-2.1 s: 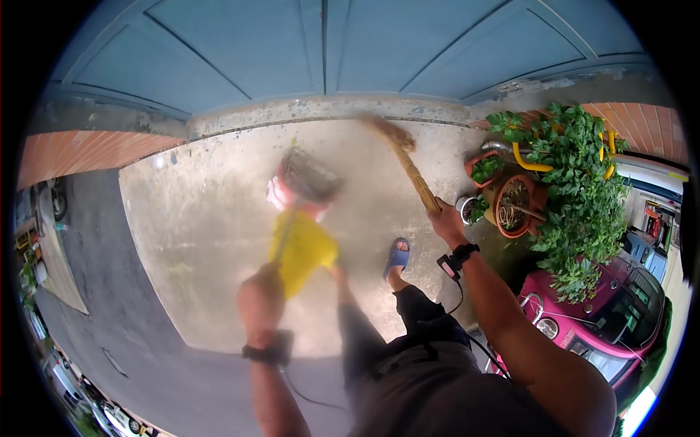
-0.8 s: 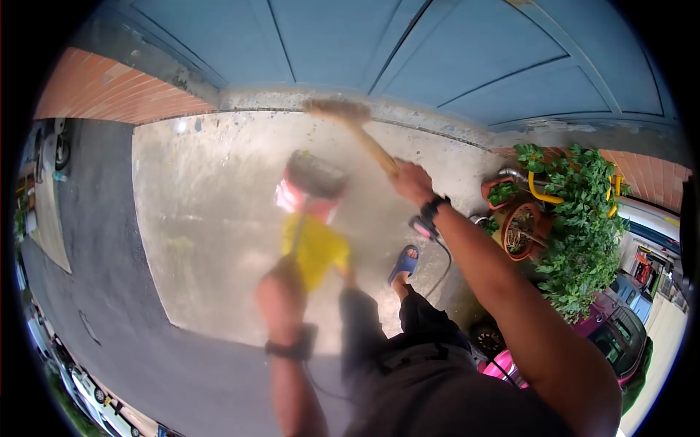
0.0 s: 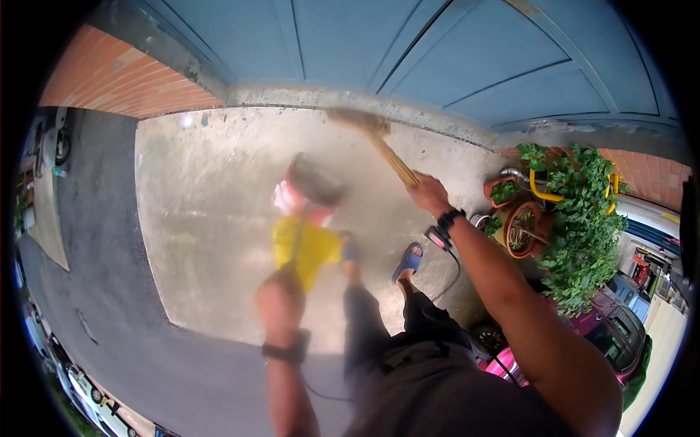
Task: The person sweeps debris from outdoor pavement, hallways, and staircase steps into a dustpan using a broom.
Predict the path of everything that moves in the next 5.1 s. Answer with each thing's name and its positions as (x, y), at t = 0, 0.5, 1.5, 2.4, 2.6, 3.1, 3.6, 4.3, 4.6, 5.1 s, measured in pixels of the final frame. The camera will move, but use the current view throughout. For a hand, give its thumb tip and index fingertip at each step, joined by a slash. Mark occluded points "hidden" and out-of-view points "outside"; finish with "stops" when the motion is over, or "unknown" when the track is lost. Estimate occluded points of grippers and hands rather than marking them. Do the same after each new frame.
straw broom with wooden handle: (378, 142) (360, 195) (406, 133) (341, 148) (380, 149) (316, 162) (286, 141) (231, 159) (213, 116) (233, 157)
red long-handled dustpan with yellow bag: (310, 193) (305, 199) (299, 195) (296, 189) (288, 191) (271, 199) (230, 215) (188, 204) (175, 178) (177, 162)
left hand: (294, 276)/(293, 264) (285, 288)/(285, 276) (268, 282)/(267, 273) (266, 279)/(266, 270) (266, 282)/(265, 272) (257, 288)/(255, 278) (217, 289)/(216, 282) (174, 279)/(173, 272) (157, 255)/(158, 249) (145, 243)/(148, 236)
right hand: (409, 184)/(410, 177) (410, 244)/(408, 241) (422, 172)/(421, 174) (399, 194)/(395, 184) (420, 197)/(418, 190) (357, 204)/(360, 203) (307, 178)/(311, 175) (284, 177)/(284, 168) (242, 140)/(248, 138) (290, 187)/(294, 182)

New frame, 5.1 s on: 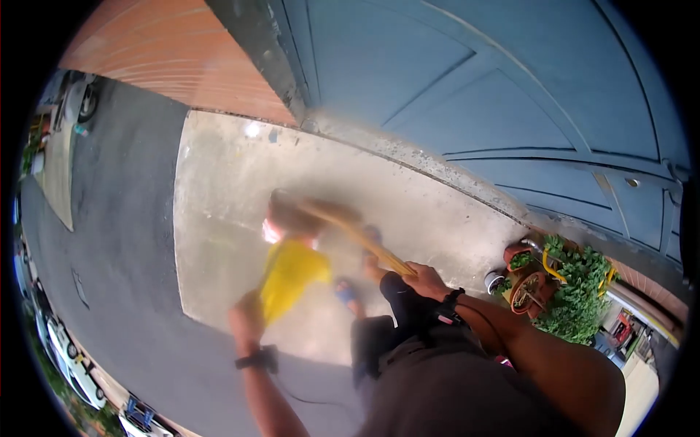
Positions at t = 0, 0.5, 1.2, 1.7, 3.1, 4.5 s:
straw broom with wooden handle: (348, 227) (362, 164) (290, 264) (252, 255) (362, 391) hidden
red long-handled dustpan with yellow bag: (293, 223) (288, 233) (229, 274) (212, 276) (294, 320) hidden
left hand: (256, 301)/(256, 293) (251, 301)/(253, 293) (222, 333)/(222, 325) (203, 325)/(203, 318) (233, 343)/(231, 337) unknown
right hand: (405, 276)/(404, 268) (370, 200)/(373, 203) (330, 311)/(333, 302) (277, 277)/(278, 270) (348, 415)/(349, 411) unknown

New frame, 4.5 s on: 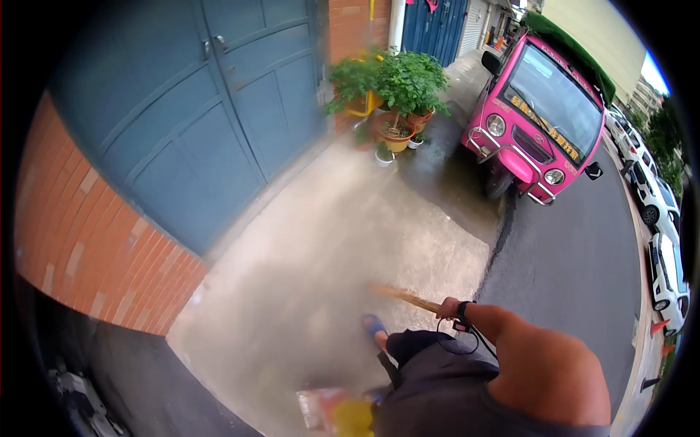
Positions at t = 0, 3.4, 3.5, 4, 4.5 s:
straw broom with wooden handle: hidden hidden (113, 383) (100, 353) (97, 320)
red long-handled dustpan with yellow bag: hidden hidden outside (81, 378) (67, 327)

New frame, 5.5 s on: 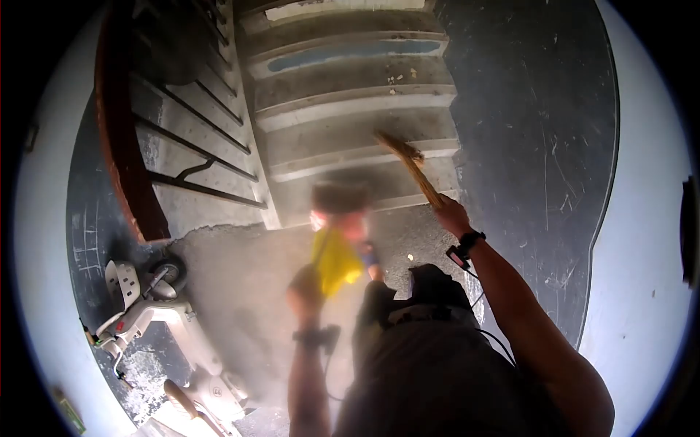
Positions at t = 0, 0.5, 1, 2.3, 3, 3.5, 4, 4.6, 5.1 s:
straw broom with wooden handle: (411, 166) (371, 168) (440, 83) (445, 86) (421, 63) (428, 46) (418, 89) (458, 109) (387, 115)
red long-handled dustpan with yellow bag: (339, 212) (339, 170) (367, 135) (424, 58) (408, 54) (405, 51) (405, 56) (394, 101) (350, 156)
left hand: (314, 274)/(314, 266) (323, 228)/(323, 222) (332, 222)/(331, 213) (407, 80)/(404, 78) (411, 83)/(406, 83) (403, 76)/(399, 83) (402, 82)/(398, 85) (359, 179)/(360, 167) (340, 230)/(339, 220)
right hand: (436, 207)/(436, 200) (419, 193)/(411, 180) (486, 131)/(482, 119) (489, 120)/(478, 106) (462, 93)/(453, 84) (473, 83)/(468, 74) (478, 120)/(469, 110) (499, 148)/(494, 144) (403, 140)/(403, 140)

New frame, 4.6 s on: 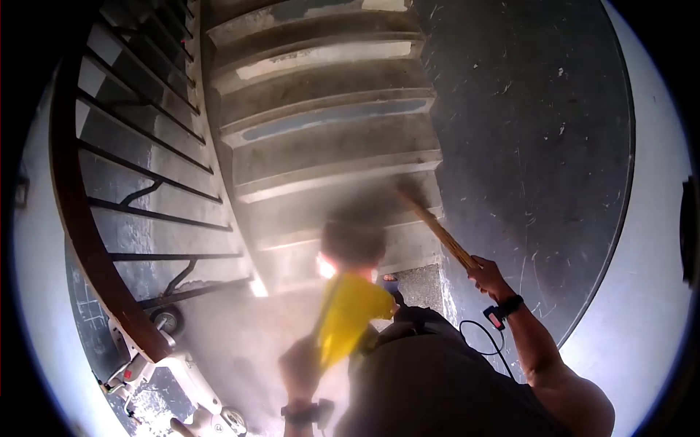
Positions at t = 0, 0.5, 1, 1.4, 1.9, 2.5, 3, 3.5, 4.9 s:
straw broom with wooden handle: (431, 222) (357, 222) (312, 272) (305, 253) (319, 275) (284, 312) (306, 291) (280, 262) (248, 59)
red long-handled dustpan with yellow bag: (351, 251) (315, 289) (287, 290) (274, 289) (275, 309) (266, 325) (273, 316) (274, 318) (208, 64)
left hand: (314, 349)/(315, 336) (307, 362)/(307, 353) (290, 349)/(289, 342) (283, 349)/(281, 341) (282, 381)/(279, 373) (279, 382)/(280, 378) (280, 382)/(282, 381) (277, 406)/(275, 402) (137, 140)/(146, 138)
right hand: (468, 271)/(466, 261) (372, 253)/(373, 251) (363, 292)/(358, 279) (343, 279)/(337, 264) (360, 300)/(354, 283) (312, 322)/(310, 313) (343, 311)/(338, 309) (341, 296)/(334, 275) (307, 47)/(309, 47)

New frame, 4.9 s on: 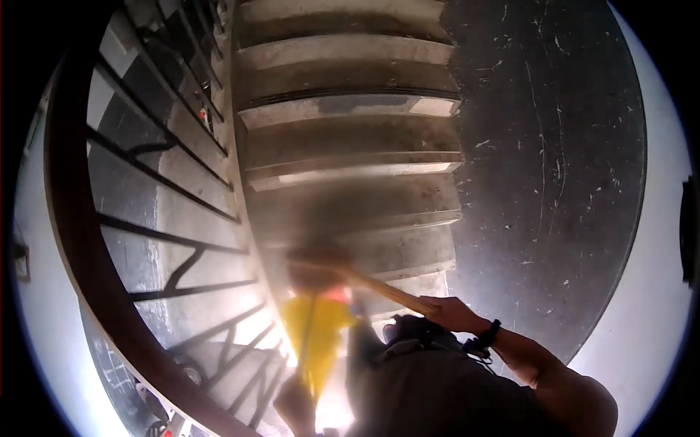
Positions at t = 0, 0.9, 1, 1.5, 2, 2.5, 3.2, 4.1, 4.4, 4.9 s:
straw broom with wooden handle: (359, 280) (429, 134) (420, 136) (377, 113) (357, 89) (324, 95) (360, 54) (426, 10) outside outside
red long-handled dustpan with yellow bag: (318, 280) (358, 176) (361, 166) (352, 122) (326, 111) (298, 105) (311, 87) (343, 2) outside outside
left hand: (298, 386)/(300, 377) (292, 295)/(295, 285) (296, 277)/(299, 268) (308, 205)/(311, 193) (291, 192)/(292, 180) (267, 180)/(270, 169) (244, 147)/(251, 151) (300, 1)/(300, 12) outside outside
right hand: (428, 314)/(422, 295) (425, 182)/(426, 174) (422, 184)/(421, 182) (406, 161)/(399, 129) (391, 125)/(384, 113) (385, 109)/(373, 102) (445, 67)/(429, 65) (424, 30)/(429, 28) (379, 9)/(383, 8) outside

